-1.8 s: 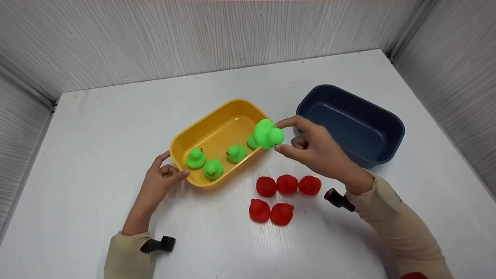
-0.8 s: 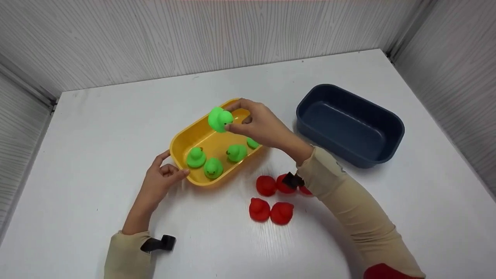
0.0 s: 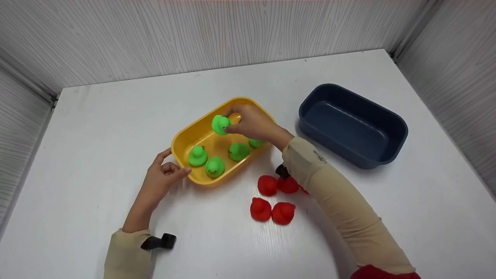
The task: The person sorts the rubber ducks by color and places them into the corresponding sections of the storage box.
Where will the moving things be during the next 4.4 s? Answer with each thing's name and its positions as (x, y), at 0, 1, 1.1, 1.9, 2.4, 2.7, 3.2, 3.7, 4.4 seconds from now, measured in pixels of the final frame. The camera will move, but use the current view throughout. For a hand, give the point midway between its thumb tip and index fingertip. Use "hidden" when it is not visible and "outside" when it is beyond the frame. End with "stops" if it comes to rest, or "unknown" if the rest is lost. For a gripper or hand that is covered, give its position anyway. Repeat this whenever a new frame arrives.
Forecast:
green rubber duck: (221, 125) (217, 138) (216, 138) (219, 142) stops
left hand: (179, 155) (180, 155) (179, 155) (179, 155) (179, 155) (179, 155) (177, 153) (185, 154) (211, 155)
right hand: (221, 122) (216, 134) (215, 134) (221, 127) (233, 124) (245, 124) (281, 114) (332, 108) (381, 107)

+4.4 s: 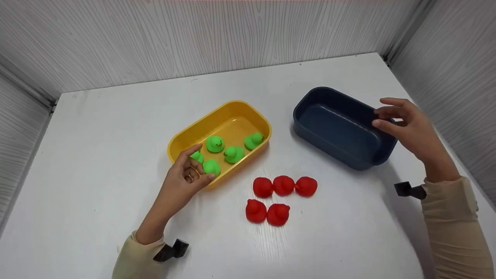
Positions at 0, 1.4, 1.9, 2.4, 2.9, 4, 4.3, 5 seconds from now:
red rubber duck: (256, 211) (256, 211) (256, 211) (256, 211) (256, 211) (254, 210) (253, 206) (260, 195)
left hand: (206, 157) (248, 180) (252, 190) (255, 198) (255, 203) (252, 203) (252, 200) (256, 189)
right hand: (372, 108) (390, 133) stops

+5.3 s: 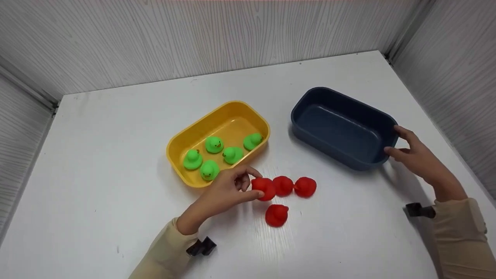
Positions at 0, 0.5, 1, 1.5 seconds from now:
red rubber duck: (263, 189) (279, 167) (298, 141) (314, 122)
left hand: (259, 183) (273, 161) (293, 135) (309, 114)

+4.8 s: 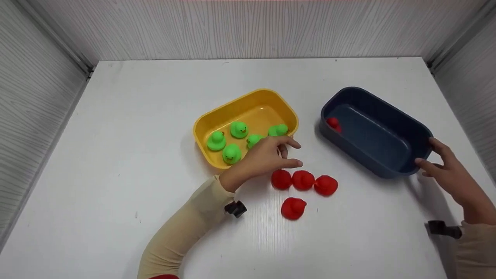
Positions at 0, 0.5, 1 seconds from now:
left hand: (298, 153) (289, 166) (286, 174)

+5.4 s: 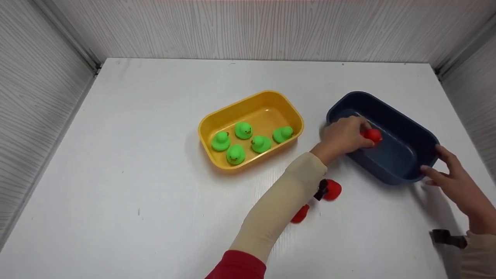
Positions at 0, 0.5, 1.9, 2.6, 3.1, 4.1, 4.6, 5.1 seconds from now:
red rubber duck: (371, 137) (370, 140) (360, 128) stops
left hand: (368, 133) (366, 138) (354, 137) (328, 154) (314, 166) (308, 181) (307, 179) (310, 172)

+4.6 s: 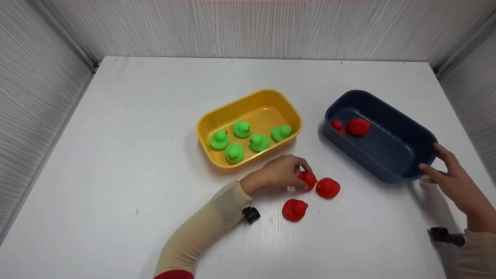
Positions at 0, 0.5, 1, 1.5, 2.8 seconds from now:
red rubber duck: (307, 181) (308, 174) (322, 162) (348, 148) (383, 137)
left hand: (305, 178) (308, 170) (323, 159) (347, 144) (381, 134)

